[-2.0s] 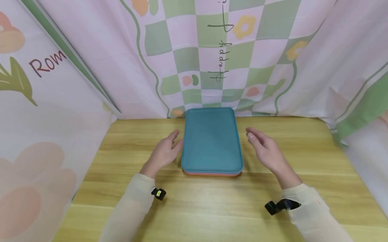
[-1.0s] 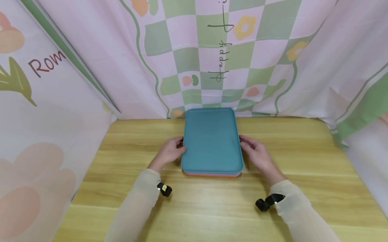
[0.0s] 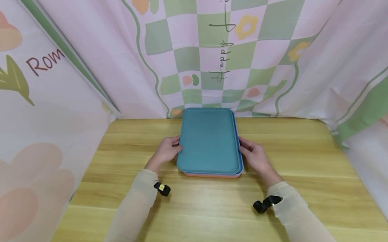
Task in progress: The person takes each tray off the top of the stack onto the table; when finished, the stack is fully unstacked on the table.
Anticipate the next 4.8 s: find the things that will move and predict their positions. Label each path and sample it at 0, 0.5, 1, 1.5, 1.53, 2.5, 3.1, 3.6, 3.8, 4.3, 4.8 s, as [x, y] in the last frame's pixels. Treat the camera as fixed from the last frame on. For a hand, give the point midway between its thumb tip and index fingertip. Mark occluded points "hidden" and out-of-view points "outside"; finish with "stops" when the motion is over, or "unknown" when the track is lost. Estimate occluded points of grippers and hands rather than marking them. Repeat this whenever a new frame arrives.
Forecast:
teal tray: [208, 140] [203, 140] [199, 140] [192, 139] [191, 139] [171, 141] [157, 141] [147, 142] [144, 142] [138, 144] [137, 145]
left hand: [191, 140] [186, 142] [182, 141] [175, 141] [175, 141] [154, 143] [140, 143] [131, 144] [128, 144] [122, 146] [120, 148]

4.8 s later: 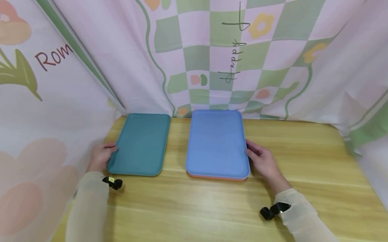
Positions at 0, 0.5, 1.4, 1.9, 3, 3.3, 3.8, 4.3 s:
left hand: [126, 146] [126, 145] [126, 144] [126, 136] [174, 138] [185, 139] [195, 142] [198, 143]

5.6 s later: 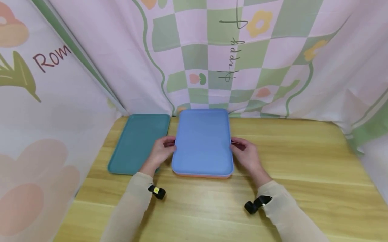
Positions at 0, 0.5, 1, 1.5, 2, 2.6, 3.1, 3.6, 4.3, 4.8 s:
blue tray: [203, 141] [197, 141] [193, 141] [192, 141] [189, 141] [189, 141] [190, 140] [195, 140] [204, 143] [212, 141]
orange tray: [202, 177] [196, 176] [192, 176] [190, 176] [187, 176] stops
left hand: [184, 143] [179, 143] [175, 143] [173, 143] stops
right hand: [239, 142] [233, 141] [229, 141] [227, 142] [224, 141] [223, 143] [226, 142] [231, 142] [238, 142] [248, 143]

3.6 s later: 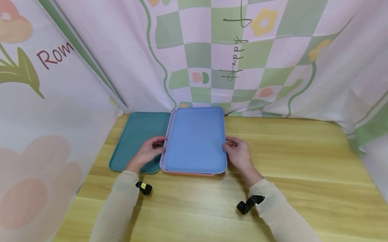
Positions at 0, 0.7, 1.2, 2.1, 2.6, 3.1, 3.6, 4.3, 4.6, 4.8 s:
blue tray: [196, 139] [205, 142] [213, 140] [242, 142] [251, 144] [251, 145] [248, 146] stops
right hand: [232, 141] [240, 141] [250, 142] [279, 145] [287, 146] [287, 144] [287, 149] stops

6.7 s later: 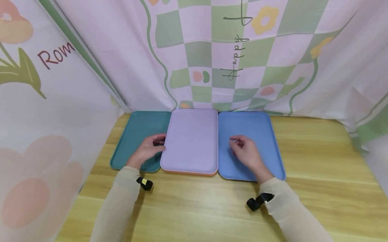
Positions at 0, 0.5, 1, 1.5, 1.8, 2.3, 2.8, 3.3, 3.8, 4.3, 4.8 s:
lavender tray: [191, 140] [191, 140] [191, 140] [191, 140] [194, 139] [197, 140] [203, 141] [211, 142] [226, 141] [243, 142] [258, 143]
right hand: [238, 140] [229, 138] [225, 140] [226, 141] [228, 139] [231, 140] [237, 141] [246, 141] [263, 141] [281, 143] [298, 144]

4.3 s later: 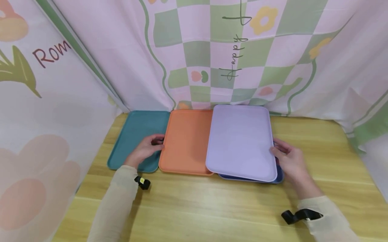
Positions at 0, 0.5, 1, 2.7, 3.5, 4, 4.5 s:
lavender tray: [241, 142] [257, 144] [275, 147] [315, 152] [312, 152] stops
right hand: [279, 143] [296, 144] [315, 149] [356, 152] [353, 155] [357, 153] [359, 153]

